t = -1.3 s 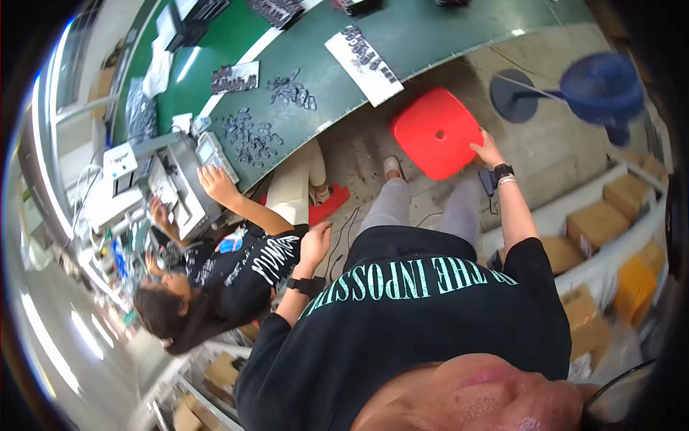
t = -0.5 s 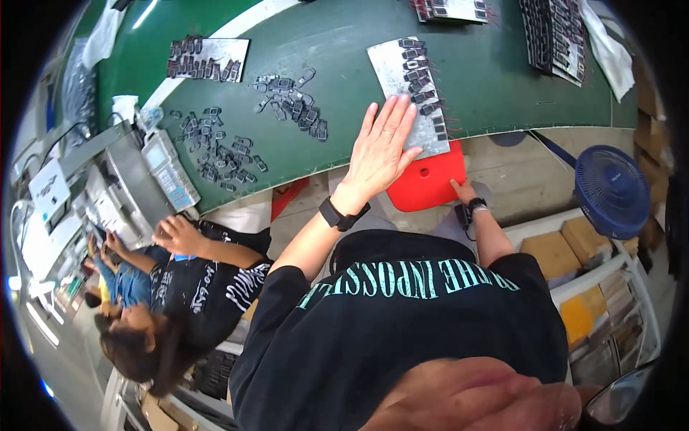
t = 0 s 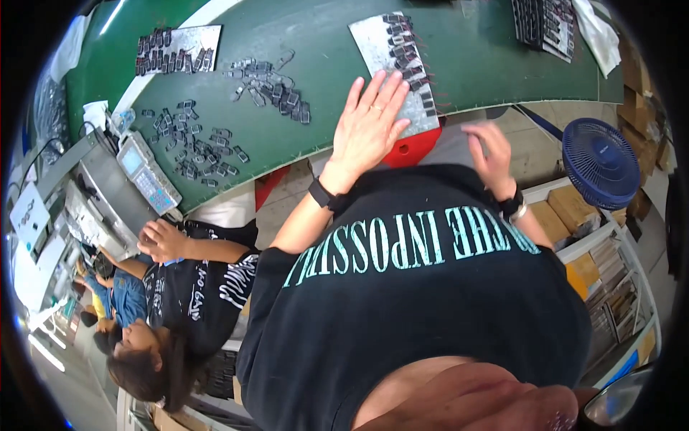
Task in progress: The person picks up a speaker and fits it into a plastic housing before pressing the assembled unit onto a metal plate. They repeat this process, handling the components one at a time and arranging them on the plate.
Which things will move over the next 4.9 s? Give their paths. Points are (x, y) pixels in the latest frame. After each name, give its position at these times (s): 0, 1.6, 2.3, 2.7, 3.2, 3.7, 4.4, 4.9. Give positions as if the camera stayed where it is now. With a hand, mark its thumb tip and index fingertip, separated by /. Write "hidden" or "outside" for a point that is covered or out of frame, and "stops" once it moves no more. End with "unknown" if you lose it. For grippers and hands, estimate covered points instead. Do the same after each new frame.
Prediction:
left hand: (405, 123)/(407, 87) (367, 103)/(362, 96) (365, 104)/(360, 97) (367, 105)/(362, 99) (371, 107)/(360, 89) (339, 107)/(320, 79) (322, 104)/(316, 92) (316, 104)/(313, 95)
right hand: (469, 136)/(464, 129) (484, 71)/(478, 84) (486, 74)/(478, 90) (484, 70)/(475, 87) (484, 69)/(474, 86) (507, 49)/(501, 44) (468, 0)/outside (455, 52)/(448, 42)

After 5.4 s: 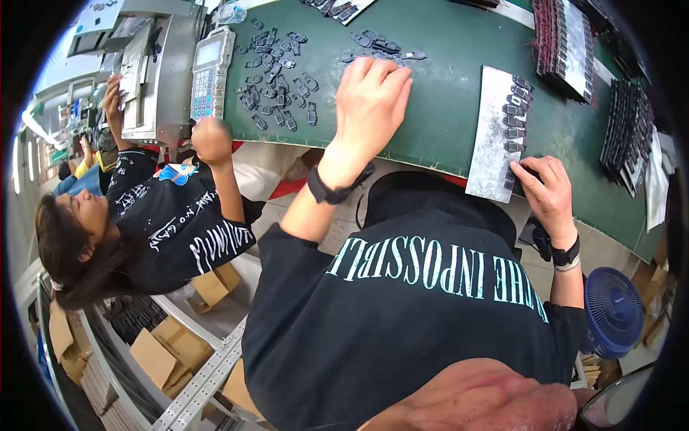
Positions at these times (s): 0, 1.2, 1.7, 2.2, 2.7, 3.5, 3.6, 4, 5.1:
small wired speaker: (512, 169) hidden (518, 171) (548, 153) (522, 142) (509, 144) stops
black plastic housing: hidden hidden (473, 118) (488, 128) (501, 135) (498, 140) stops
left hand: (406, 83)/(408, 76) (477, 106)/(477, 95) (469, 115)/(475, 108) (485, 138)/(490, 119) (496, 146)/(502, 125) (496, 150)/(503, 129) (497, 152)/(505, 131) (496, 154)/(500, 134) (495, 154)/(500, 136)
right hand: (527, 180)/(519, 164) (530, 177)/(522, 157) (528, 183)/(518, 168) (539, 160)/(538, 144) (526, 146)/(519, 134) (518, 152)/(516, 135) (513, 153)/(511, 139) (514, 146)/(513, 136) (515, 147)/(510, 141)

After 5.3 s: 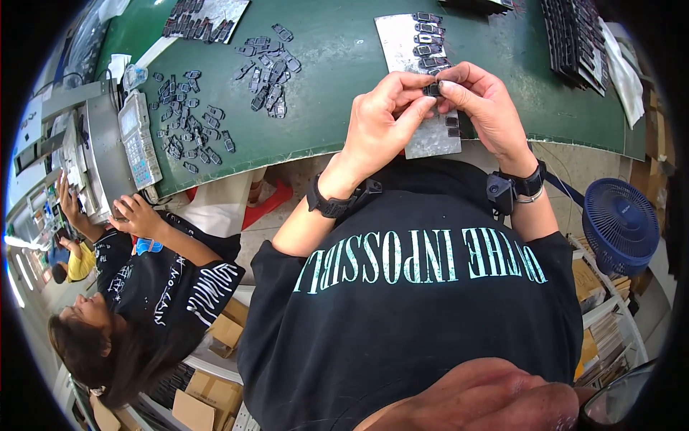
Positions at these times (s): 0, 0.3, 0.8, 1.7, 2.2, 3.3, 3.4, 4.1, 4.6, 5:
small wired speaker: (433, 89) (432, 90) (432, 98) (441, 106) (435, 104) (439, 99) stops
small wired speaker: (452, 122) (452, 122) (452, 122) (452, 122) (452, 122) (429, 120) (432, 121) (482, 100) (476, 98) (465, 94)
black plastic housing: (430, 89) (430, 90) (430, 98) (439, 106) (433, 104) (437, 99) stops
black plastic housing: hidden hidden hidden hidden hidden hidden hidden (329, 79) (337, 93) (367, 78)
right hand: (444, 87)/(436, 81) (442, 88)/(437, 82) (434, 105)/(436, 86) (458, 110)/(454, 97) (456, 111)/(453, 98) (447, 119)/(443, 109) (449, 121)/(449, 113) (490, 106)/(484, 88) (482, 98)/(477, 85) (472, 94)/(464, 82)

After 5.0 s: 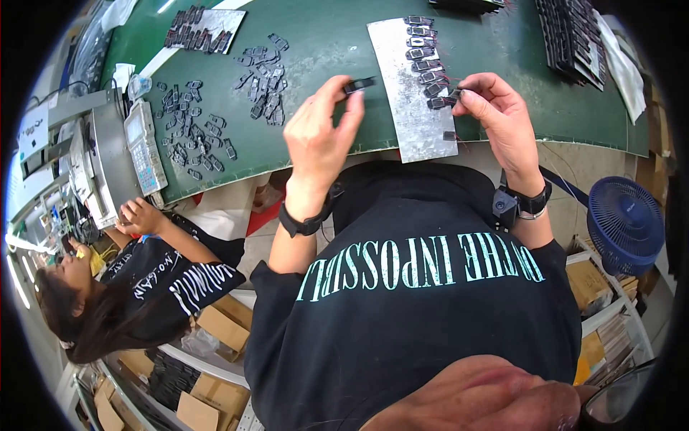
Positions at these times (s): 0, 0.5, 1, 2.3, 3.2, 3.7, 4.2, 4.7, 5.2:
small wired speaker: (456, 95) (445, 89) (421, 95) (427, 107) (451, 134) (444, 116) stops
black plastic housing: (360, 84) (413, 90) (417, 95) (424, 107) (449, 134) (442, 116) stops
left hand: (356, 96)/(346, 83) (404, 101)/(399, 79) (411, 109)/(406, 87) (419, 119)/(418, 100) (434, 145)/(432, 134) (421, 129)/(426, 122) (417, 115)/(427, 106) stops
right hand: (465, 95)/(456, 83) (458, 95)/(446, 82) (435, 98)/(430, 84) (436, 108)/(428, 88) (463, 141)/(461, 127) (466, 118)/(457, 106) (476, 114)/(446, 102) (473, 115)/(447, 101) (479, 114)/(462, 100)

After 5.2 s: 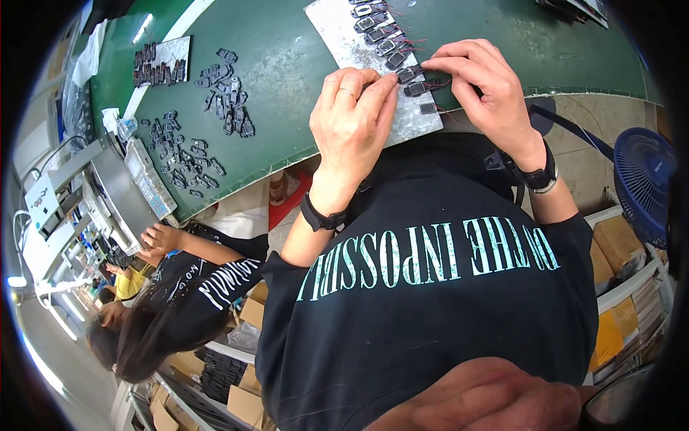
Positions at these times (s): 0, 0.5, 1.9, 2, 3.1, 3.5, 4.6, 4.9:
small wired speaker: (427, 109) (424, 107) (443, 74) (449, 75) (399, 89) stops
black plastic housing: hidden hidden (278, 86) (284, 84) (397, 87) (399, 89) stops
left hand: (391, 89)/(391, 80) (372, 96)/(371, 90) (298, 91)/(280, 87) (297, 92)/(280, 87) (391, 97)/(389, 77) (389, 98)/(387, 84) stops
right hand: (463, 75)/(437, 63) (455, 111)/(441, 100) (465, 76)/(451, 59) (463, 76)/(449, 60) (416, 90)/(410, 78) (414, 85)/(411, 77) (420, 91)/(419, 81) (430, 94)/(432, 85)

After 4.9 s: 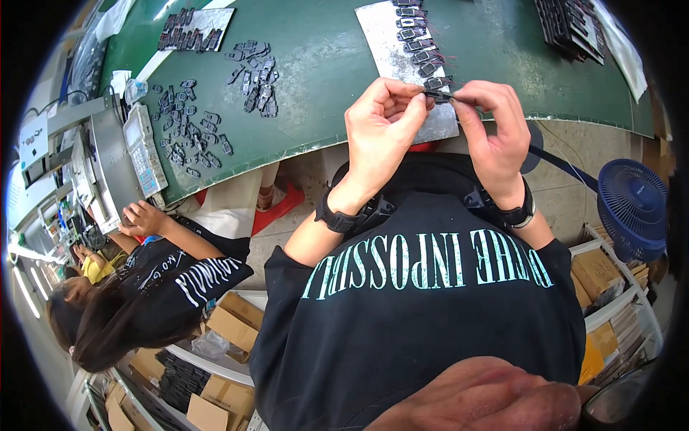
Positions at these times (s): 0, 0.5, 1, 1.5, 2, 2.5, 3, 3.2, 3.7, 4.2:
small wired speaker: (437, 95) (434, 98) (435, 99) (444, 109) (443, 110) (448, 112) (451, 124) (455, 129) (455, 134) (444, 114)
black plastic housing: (434, 94) (432, 98) (433, 99) (441, 110) (441, 110) (446, 113) (449, 124) (453, 129) (453, 134) (442, 115)
left hand: (420, 97)/(417, 92) (421, 96)/(422, 96) (423, 98)/(424, 98) (433, 106)/(434, 104) (430, 108)/(436, 104) (437, 112)/(440, 108) (443, 122)/(446, 120) (448, 132)/(445, 126) (449, 142)/(438, 136) (421, 102)/(423, 95)
right hand: (458, 101)/(462, 93) (451, 101)/(449, 90) (447, 101)/(442, 88) (453, 109)/(448, 103) (460, 116)/(453, 101) (465, 120)/(459, 105) (467, 130)/(462, 118) (467, 138)/(463, 123) (465, 139)/(466, 124) (460, 118)/(460, 103)

